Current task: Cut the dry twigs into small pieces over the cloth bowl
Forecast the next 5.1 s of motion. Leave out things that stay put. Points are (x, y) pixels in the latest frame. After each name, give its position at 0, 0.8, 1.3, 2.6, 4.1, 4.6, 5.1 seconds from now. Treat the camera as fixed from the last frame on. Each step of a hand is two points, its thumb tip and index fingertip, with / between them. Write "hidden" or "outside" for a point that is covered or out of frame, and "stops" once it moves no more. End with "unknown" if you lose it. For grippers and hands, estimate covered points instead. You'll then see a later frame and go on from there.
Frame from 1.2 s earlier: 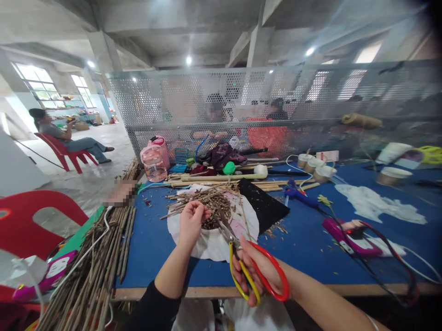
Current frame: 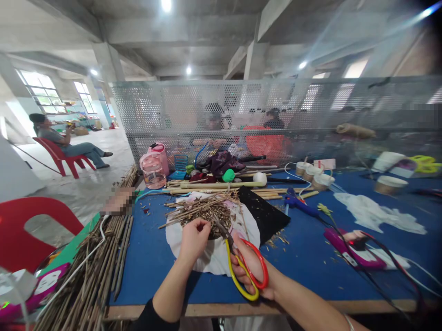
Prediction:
red and yellow scissors: (239, 257) (237, 253) (237, 256) (236, 258) (244, 242) (260, 225) (251, 258)
thin dry twig: hidden hidden hidden hidden hidden (263, 246) (225, 246)
left hand: (209, 225)/(211, 229) (206, 219)/(210, 221) (208, 223)/(212, 229) (209, 224)/(212, 231) (213, 228)/(211, 240) (216, 229)/(216, 236) (209, 216)/(207, 208)
right hand: (233, 233)/(234, 263) (230, 236)/(231, 260) (232, 234)/(234, 262) (229, 238)/(230, 265) (231, 242)/(242, 245) (254, 226)/(258, 227) (236, 264)/(243, 263)

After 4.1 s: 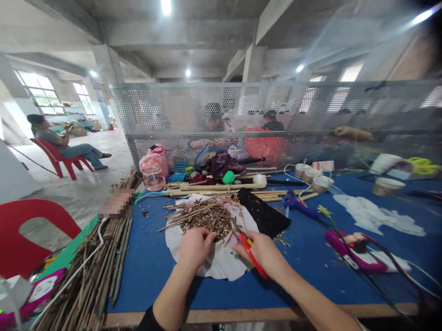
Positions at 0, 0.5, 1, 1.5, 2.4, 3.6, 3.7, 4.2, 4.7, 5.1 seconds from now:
red and yellow scissors: (245, 245) (261, 227) (253, 261) (242, 263) (233, 259) (233, 245) (233, 244) (227, 231) (228, 224) (245, 245)
thin dry twig: hidden (264, 248) (226, 249) (222, 246) (220, 242) (212, 238) (211, 236) (216, 234) (219, 232) (208, 229)
left hand: (213, 230)/(211, 242) (216, 231)/(216, 238) (210, 218)/(207, 210) (210, 218)/(208, 222) (213, 223)/(211, 232) (204, 220)/(211, 223) (206, 219)/(212, 223) (218, 229)/(219, 237) (220, 233)/(225, 234) (208, 221)/(208, 225)
right hand: (232, 244)/(243, 247) (255, 228)/(259, 229) (237, 267)/(244, 266) (230, 263)/(234, 263) (227, 254)/(226, 255) (218, 244)/(227, 246) (216, 243)/(224, 246) (214, 233)/(218, 238) (218, 228)/(222, 229) (240, 230)/(234, 254)

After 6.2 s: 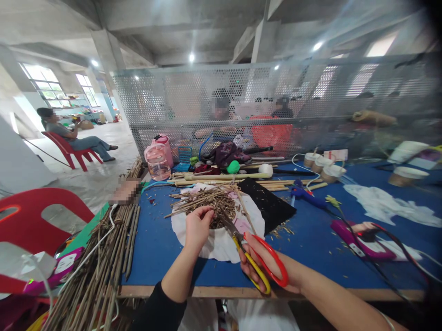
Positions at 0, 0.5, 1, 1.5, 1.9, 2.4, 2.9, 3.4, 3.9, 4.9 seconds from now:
red and yellow scissors: (250, 252) (246, 248) (246, 251) (255, 245) (251, 222) (266, 224) (254, 206) (247, 200) (261, 192) (260, 190)
left hand: (212, 212)/(214, 209) (215, 217)/(217, 216) (214, 217)/(217, 217) (207, 210)/(209, 202) (213, 215)/(216, 210) (212, 214)/(215, 209) (208, 211)/(210, 207) (204, 176)/(206, 174) (219, 185)/(221, 186) (214, 170)/(212, 171)
right hand: (241, 234)/(242, 260) (237, 231)/(243, 255) (236, 233)/(240, 257) (242, 243)/(251, 258) (252, 226)/(256, 224) (249, 225)/(260, 225) (258, 213)/(257, 211) (251, 206)/(252, 205) (260, 195)/(259, 193) (261, 196)/(262, 194)

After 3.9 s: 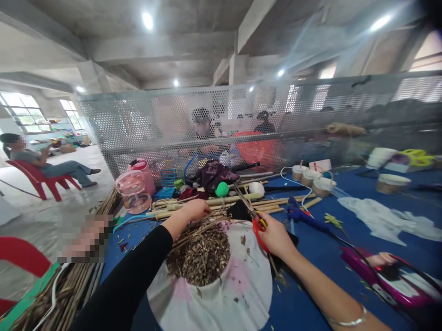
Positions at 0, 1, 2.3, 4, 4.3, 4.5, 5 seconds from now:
red and yellow scissors: (255, 221) (253, 218) (256, 220) (223, 260) (220, 261) stops
left hand: (206, 214)/(210, 214) (199, 197)/(197, 197) (215, 211)/(216, 212) (209, 255)/(211, 250) (206, 263)/(205, 257) (209, 266)/(209, 258) (211, 267)/(211, 259)
right hand: (254, 226)/(253, 222) (256, 226)/(256, 223) (255, 224)/(253, 217) (206, 266)/(215, 266) (210, 262)/(215, 256) (211, 269)/(218, 263) (209, 268)/(215, 262)

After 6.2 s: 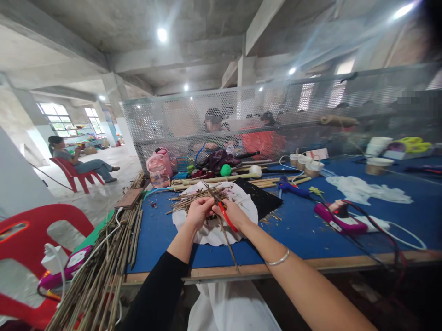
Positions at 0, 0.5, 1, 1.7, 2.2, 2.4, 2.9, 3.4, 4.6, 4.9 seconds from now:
long dry twig: (227, 239) (227, 240) (227, 239) (225, 241) (225, 243) (224, 242) (223, 242) (210, 239) (211, 233) (211, 234)
right hand: (212, 208)/(219, 210) (214, 209)/(220, 207) (214, 211)/(220, 207) (215, 211)/(221, 207) (213, 210)/(221, 209) (212, 209)/(220, 211) (214, 209)/(221, 212) (217, 205)/(224, 202) (216, 206)/(220, 202) (212, 204)/(217, 201)

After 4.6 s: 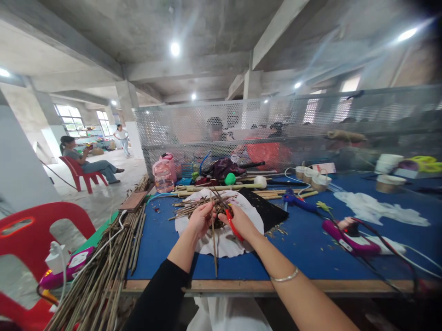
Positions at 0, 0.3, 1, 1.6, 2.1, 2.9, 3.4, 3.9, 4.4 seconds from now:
red and yellow scissors: (227, 213) (224, 212) (222, 210) (223, 211) (221, 212) stops
right hand: (220, 215)/(224, 211) (216, 213)/(222, 210) (214, 208)/(218, 207) (214, 211)/(218, 208) (214, 211)/(217, 213) (212, 215)/(217, 212) (213, 215)/(219, 214) (210, 211)/(214, 211) (212, 211)/(216, 216)

